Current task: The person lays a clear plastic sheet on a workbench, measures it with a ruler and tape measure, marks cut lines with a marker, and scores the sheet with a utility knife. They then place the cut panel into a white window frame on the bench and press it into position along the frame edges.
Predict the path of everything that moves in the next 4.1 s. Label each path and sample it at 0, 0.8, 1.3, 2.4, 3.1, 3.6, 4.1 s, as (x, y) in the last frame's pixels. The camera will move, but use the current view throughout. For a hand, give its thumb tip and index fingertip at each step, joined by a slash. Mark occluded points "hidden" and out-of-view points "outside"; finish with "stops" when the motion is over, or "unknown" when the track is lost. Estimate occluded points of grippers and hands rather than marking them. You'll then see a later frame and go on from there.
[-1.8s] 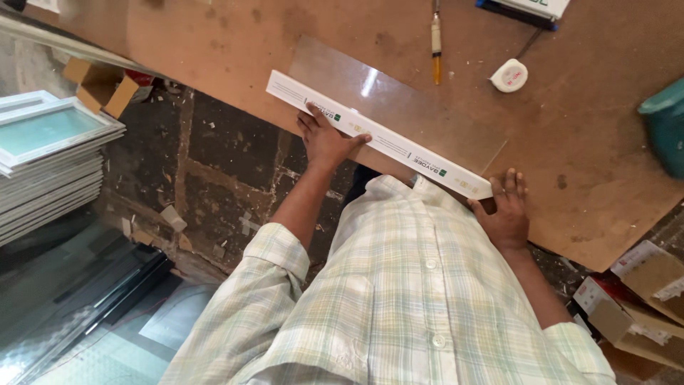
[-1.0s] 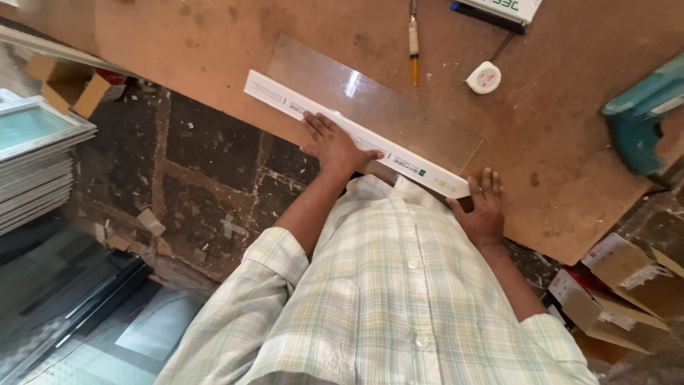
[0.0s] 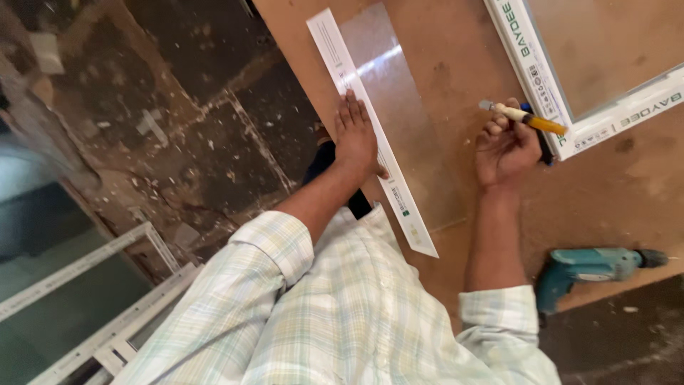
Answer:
white PVC profile straightedge: (371, 137) (376, 130) (375, 132) (379, 139) (381, 141) (379, 142) (381, 153)
yellow-handled glass cutter: (522, 117) (400, 159) (399, 161) (350, 48) (363, 71) (371, 86) (405, 173)
left hand: (384, 178)/(356, 101) (384, 177)/(362, 103) (383, 172)/(363, 105) (388, 187)/(364, 110) (386, 187)/(367, 110) (384, 186)/(367, 108) (383, 177)/(362, 100)
right hand: (520, 124)/(507, 107) (391, 159)/(395, 142) (394, 159)/(395, 145) (347, 48)/(349, 34) unknown

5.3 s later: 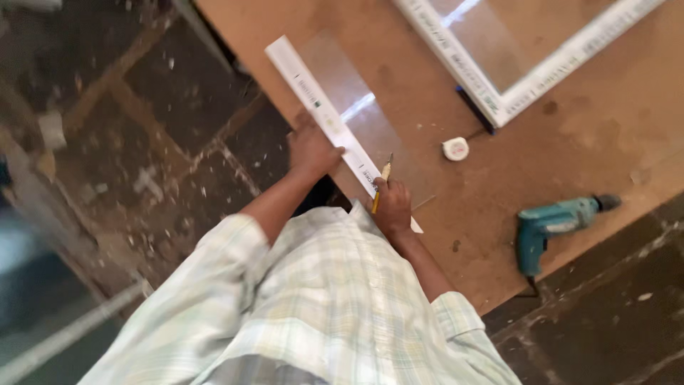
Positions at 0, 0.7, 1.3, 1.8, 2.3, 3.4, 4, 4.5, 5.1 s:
white PVC profile straightedge: (340, 134) (514, 179) (494, 230) stops
yellow-handled glass cutter: (382, 182) (495, 258) (299, 238) (223, 240) (141, 215) (129, 121) (114, 123) (69, 107) (68, 107)
clear glass panel: (363, 123) (364, 132) (371, 139) (364, 127) (336, 135) (323, 155) (318, 154) stops
left hand: (342, 151)/(312, 118) (293, 119)/(313, 99) (293, 95)/(333, 79) (287, 119)/(312, 85) (274, 99)/(276, 92) (293, 141)/(291, 143) stops
right hand: (368, 198)/(374, 180) (438, 234)/(461, 240) (302, 265)/(319, 274) (274, 258)/(291, 266) (241, 234)/(255, 221) (222, 172)/(239, 166) (215, 166)/(232, 159) (202, 165)/(220, 159) (199, 165)/(215, 158)

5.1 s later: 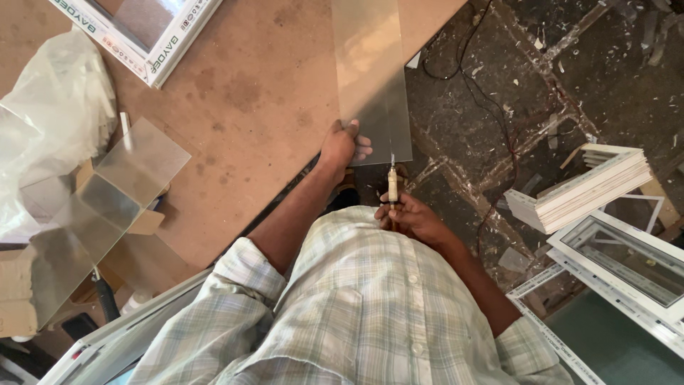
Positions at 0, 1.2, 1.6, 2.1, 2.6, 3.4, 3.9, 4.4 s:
yellow-handled glass cutter: (393, 188) (390, 190) (379, 191) (175, 74) stops
clear glass panel: (371, 77) (373, 76) (374, 71) (377, 47) (368, 46) (369, 48) (352, 51) (292, 39)
narrow glass offcut strip: hidden hidden hidden hidden hidden hidden (403, 38) (423, 47)
left hand: (354, 123)/(357, 128) (355, 120)/(359, 125) (352, 113)/(360, 122) (332, 89)/(358, 111) (328, 99)/(351, 121) (349, 108)/(356, 132) (328, 109)/(330, 128) (245, 99)/(226, 89)
right hand: (391, 211)/(382, 200) (390, 216)/(383, 203) (378, 212)/(374, 204) (340, 149)/(333, 150) (443, 114)/(414, 128) (401, 90)/(398, 127) (425, 99)/(411, 139) (450, 162)/(447, 138)

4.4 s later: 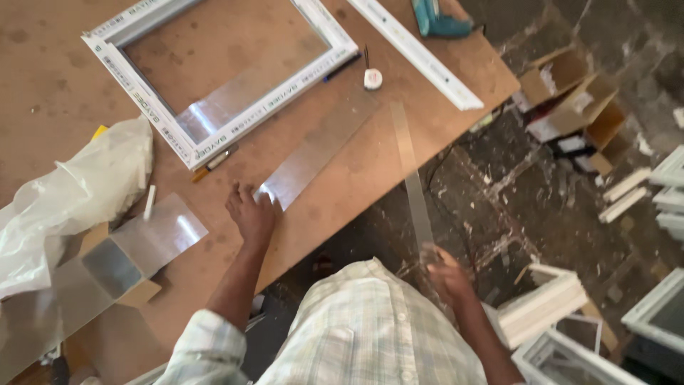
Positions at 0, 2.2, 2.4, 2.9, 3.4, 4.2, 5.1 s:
narrow glass offcut strip: (411, 176) outside stops
left hand: (265, 194)/(250, 184) (377, 275)/(371, 280) (367, 277)/(362, 282) (298, 222)/(290, 220) (289, 203)/(272, 192) (272, 201)/(260, 188) (280, 185)/(272, 186)
right hand: (430, 268)/(427, 247) (390, 1)/(392, 2) (408, 42)/(408, 31) (537, 60)/(530, 39) (488, 111)/(489, 95) (480, 115)/(478, 101) (372, 126)/(356, 109)

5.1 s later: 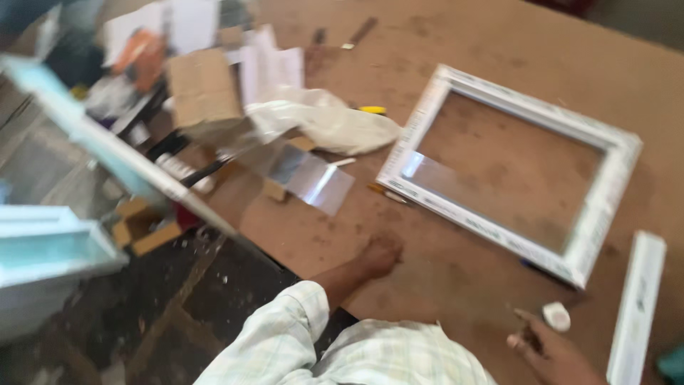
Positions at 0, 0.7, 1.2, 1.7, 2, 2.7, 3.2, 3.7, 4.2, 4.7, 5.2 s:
clear glass panel: (454, 294) (438, 306) (502, 371) outside outside outside (551, 360) (503, 223) (484, 218) (475, 209) (492, 194)
white window frame: (515, 174) (515, 174) (515, 174) (496, 166) (493, 169) (476, 201) (489, 207) (491, 203) (490, 207) (488, 205) (466, 202)
left hand: (403, 260)/(400, 253) (411, 280)/(408, 270) (364, 134)/(382, 127) (454, 244)/(464, 216) (455, 237)/(463, 219) (425, 281)/(433, 257) (404, 261)/(401, 245) (366, 211)/(362, 195) (382, 185)/(378, 166) (405, 156)/(400, 151) (406, 150)/(403, 150)
right hand: (511, 340)/(519, 312) (472, 316)/(495, 320) outside outside outside outside outside (522, 230)/(538, 242) (499, 222)/(512, 233) (493, 213)/(507, 218) (495, 199)/(510, 209)

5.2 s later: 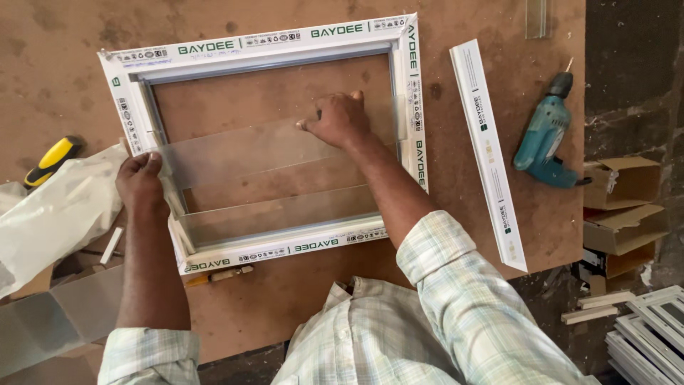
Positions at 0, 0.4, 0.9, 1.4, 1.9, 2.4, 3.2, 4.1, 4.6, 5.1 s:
clear glass panel: (280, 144) (279, 148) (300, 152) (295, 150) (284, 156) (293, 159) (292, 155) (302, 155) (286, 156) (288, 155)
white window frame: (276, 144) (278, 144) (295, 134) (292, 136) (280, 145) (281, 144) (288, 149) (299, 151) (283, 150) (289, 155)
left hand: (156, 146)/(156, 147) (159, 147)/(157, 148) (166, 140)/(127, 131) (169, 150)/(146, 136) (169, 152)/(140, 141) (184, 164)/(183, 161) (187, 157)/(180, 155) (184, 153)/(179, 152) (173, 156)/(178, 155) (175, 155)/(178, 153)
right hand: (296, 126)/(319, 120) (299, 131)/(321, 124) (312, 139)/(332, 130) (310, 136)/(332, 128) (314, 138)/(330, 128) (405, 119)/(397, 111) (408, 117)/(406, 116) (408, 118)/(407, 118) (403, 118)/(403, 120) (415, 119)/(410, 124)

